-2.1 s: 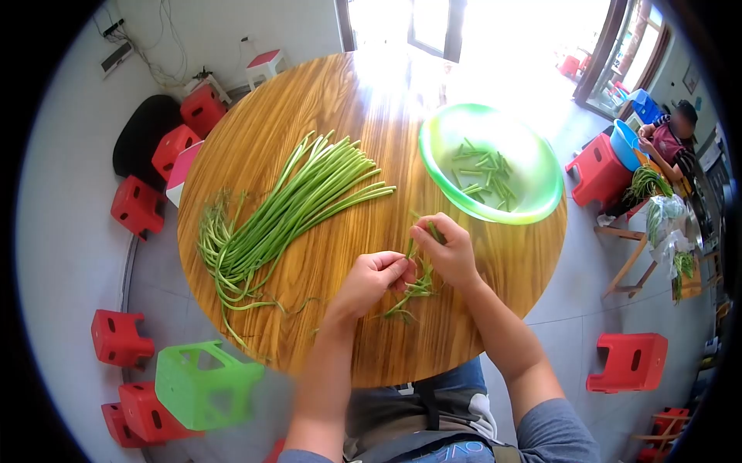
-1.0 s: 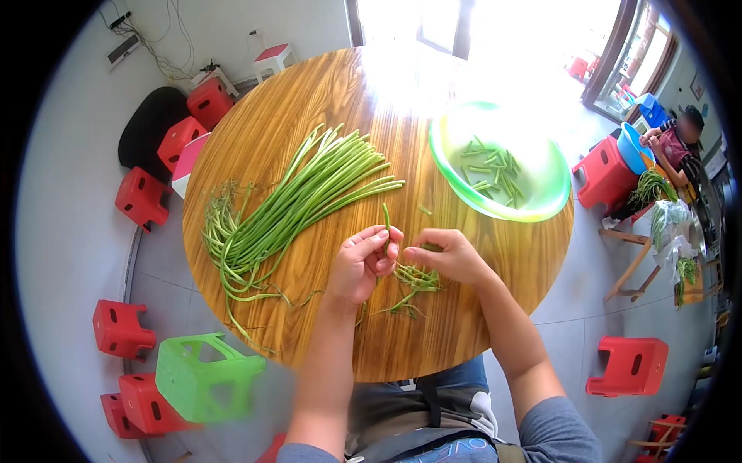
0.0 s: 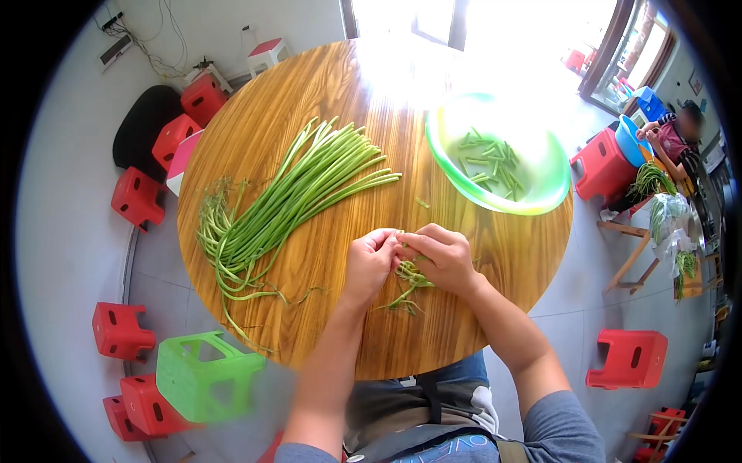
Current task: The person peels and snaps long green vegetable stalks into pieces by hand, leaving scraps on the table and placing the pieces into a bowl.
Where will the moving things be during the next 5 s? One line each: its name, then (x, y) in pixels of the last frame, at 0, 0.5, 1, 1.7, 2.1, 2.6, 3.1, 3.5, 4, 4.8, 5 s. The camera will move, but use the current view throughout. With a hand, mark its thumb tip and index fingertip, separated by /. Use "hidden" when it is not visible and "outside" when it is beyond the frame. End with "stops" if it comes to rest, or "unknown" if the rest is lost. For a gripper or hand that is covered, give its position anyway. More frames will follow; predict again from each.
green vegetable stalk: (398, 238) (397, 242) (404, 237) (410, 233) (385, 246) (369, 227) (407, 243) (417, 241) (396, 245) (397, 243) (399, 235)
handful of green stalk pieces: (433, 239) (435, 238) (443, 231) (439, 236) (436, 240) (431, 258) (444, 226) (448, 221) hidden hidden hidden
left hand: (397, 231)/(406, 238) (397, 230)/(409, 243) (396, 240)/(409, 236) (408, 240)/(419, 237) (377, 221)/(389, 221) (359, 218)/(376, 215) (402, 233)/(415, 238) (411, 244)/(420, 250) (391, 233)/(400, 235) (392, 226)/(406, 220) (388, 225)/(401, 220)
right hand: (409, 245)/(406, 234) (422, 230)/(423, 218) (422, 226)/(427, 227) (434, 208)/(425, 219) (413, 255)/(415, 253) (412, 276)/(408, 270) (420, 221)/(414, 223) (428, 218)/(424, 218) (407, 260)/(394, 253) (504, 134)/(503, 137) (458, 162)/(467, 144)

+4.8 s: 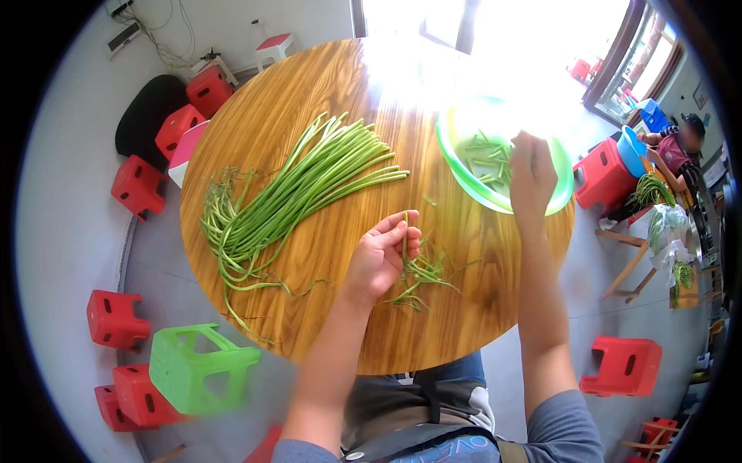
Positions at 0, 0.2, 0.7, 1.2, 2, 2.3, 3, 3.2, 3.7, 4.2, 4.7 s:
green vegetable stalk: (406, 237) (408, 230) (406, 236) (408, 229) (383, 256) (409, 238) hidden hidden hidden hidden hidden
green vegetable stalk: hidden hidden hidden hidden hidden hidden hidden hidden (305, 196) (319, 186) (409, 206)
left hand: (402, 221)/(415, 215) (399, 219)/(411, 215) (404, 219)/(413, 217) (403, 227)/(413, 235) (392, 229)/(403, 231) (411, 231)/(420, 241) (416, 250)/(407, 243) (382, 220)/(378, 213) (310, 201)/(309, 187) (332, 185)/(324, 177) (287, 241)/(286, 237)
right hand: (515, 136)/(513, 139) (470, 160)/(479, 143) (418, 209)/(409, 215) (416, 215)/(415, 211) (407, 236)/(402, 226) (410, 223)/(413, 215) (484, 178)/(506, 161) (418, 206)/(425, 185) (408, 218)/(411, 205) (411, 213)/(406, 199) (472, 193)/(454, 197)

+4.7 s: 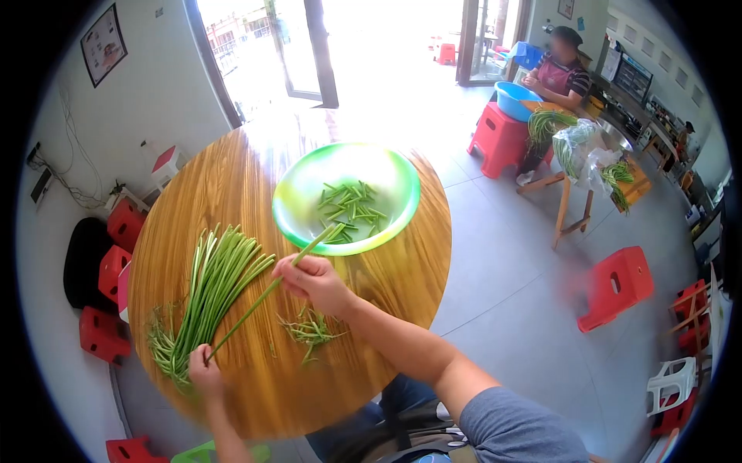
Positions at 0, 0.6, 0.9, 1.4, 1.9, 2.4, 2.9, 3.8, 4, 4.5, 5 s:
green vegetable stalk: (267, 292) (262, 312) (258, 319) (273, 303) (273, 307) (262, 319) (265, 330) (254, 326) (257, 317) (266, 330) (256, 346)
left hand: (207, 350)/(205, 348) (219, 331)/(246, 336) (249, 330)/(263, 335) (273, 306)/(277, 300) (270, 310)/(282, 316) (265, 313)/(275, 319) (266, 311)/(278, 320) (243, 307)/(256, 301) (253, 307)/(265, 301) (262, 309)/(273, 309) (238, 307)/(255, 309)
right hand: (285, 268)/(277, 277) (256, 323)/(254, 329) (263, 296)/(262, 294) (273, 280)/(271, 284) (271, 287)/(267, 290) (267, 320)/(256, 313) (268, 307)/(261, 303) (273, 279)/(274, 277) (275, 290)/(271, 289) (267, 306)/(262, 302) (266, 330)/(259, 326)

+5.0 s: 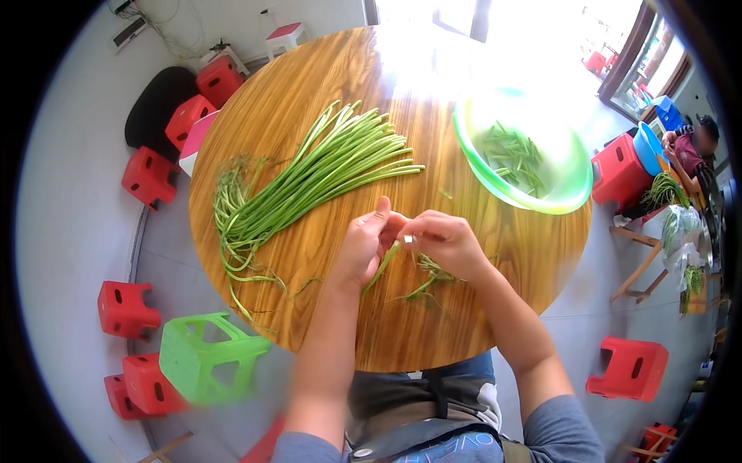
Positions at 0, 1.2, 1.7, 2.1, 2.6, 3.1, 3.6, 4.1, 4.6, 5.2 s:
green vegetable stalk: (385, 257) (400, 240) (426, 230) (410, 228) (406, 239) (418, 228) (404, 228) (389, 251) (417, 231) (372, 227)
handful of green stalk pieces: hidden hidden hidden hidden (450, 211) (449, 212) (447, 212) (446, 213) (446, 225) (429, 251)
left hand: (385, 201)/(405, 213) (404, 215)/(402, 197) (423, 230)/(432, 236) (415, 224)/(421, 234) (409, 215)/(424, 221) (420, 229)/(426, 232) (407, 223)/(415, 233) (403, 215)/(418, 223) (415, 230)/(424, 236) (372, 203)/(386, 202)
right hand: (408, 244)/(404, 236) (414, 221)/(409, 214) (440, 198)/(435, 204) (421, 230)/(420, 219) (455, 195)/(445, 202) (430, 206)/(427, 208) (413, 235)/(412, 226) (451, 195)/(447, 198) (424, 214)/(429, 210) (408, 264)/(408, 259)

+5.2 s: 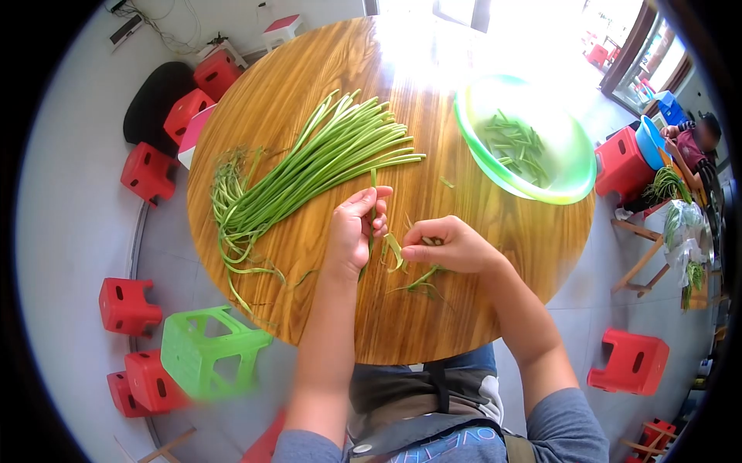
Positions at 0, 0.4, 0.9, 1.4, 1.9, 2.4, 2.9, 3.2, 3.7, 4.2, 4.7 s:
green vegetable stalk: (372, 216) (396, 225) (422, 217) (432, 206) (413, 209) (398, 217) (424, 208) (416, 210) (422, 208) (428, 197) (415, 208)
handful of green stalk pieces: (431, 241) (450, 219) (455, 201) (472, 191) (444, 220) (468, 201) (461, 216) (462, 215) (462, 213) (463, 212) (458, 209)
left hand: (372, 192)/(386, 191) (404, 203)/(416, 205) (418, 220)/(427, 231) (428, 209)/(431, 222) (413, 204)/(417, 219) (403, 194)/(416, 206) (423, 206)/(432, 213) (418, 206)/(427, 213) (419, 211)/(426, 222) (424, 201)/(430, 212) (419, 204)/(424, 217)
right hand: (409, 253)/(409, 249) (426, 225)/(432, 224) (430, 196)/(431, 199) (449, 182)/(450, 186) (423, 211)/(426, 203) (441, 192)/(443, 188) (450, 179)/(443, 191) (426, 200)/(421, 201) (443, 185)/(437, 188) (452, 175)/(438, 181) (427, 209)/(425, 198)

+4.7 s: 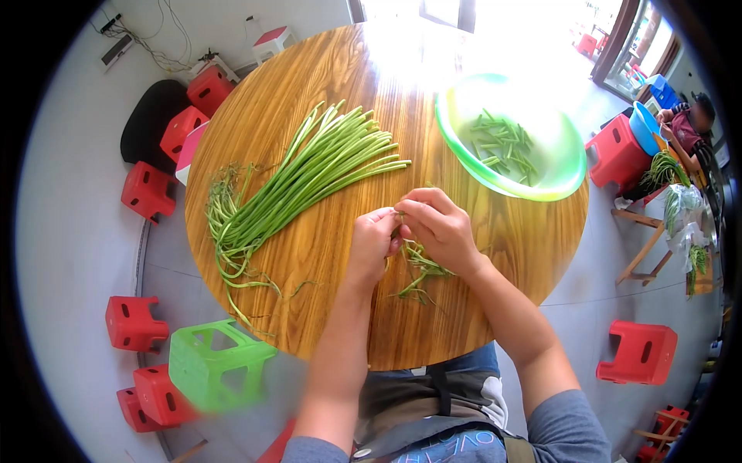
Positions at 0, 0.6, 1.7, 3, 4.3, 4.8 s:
green vegetable stalk: (398, 216) (370, 227) (393, 209) (359, 242) (372, 274) (363, 273)
left hand: (402, 212)/(409, 224) (382, 199)/(383, 202) (395, 208)/(402, 209) (366, 207)/(382, 206) (372, 200)/(391, 198) (366, 201)/(383, 200)
right hand: (409, 217)/(405, 206) (411, 212)/(418, 202) (439, 184)/(425, 186) (413, 245)/(409, 238) (423, 211)/(417, 215) (424, 207)/(435, 213)

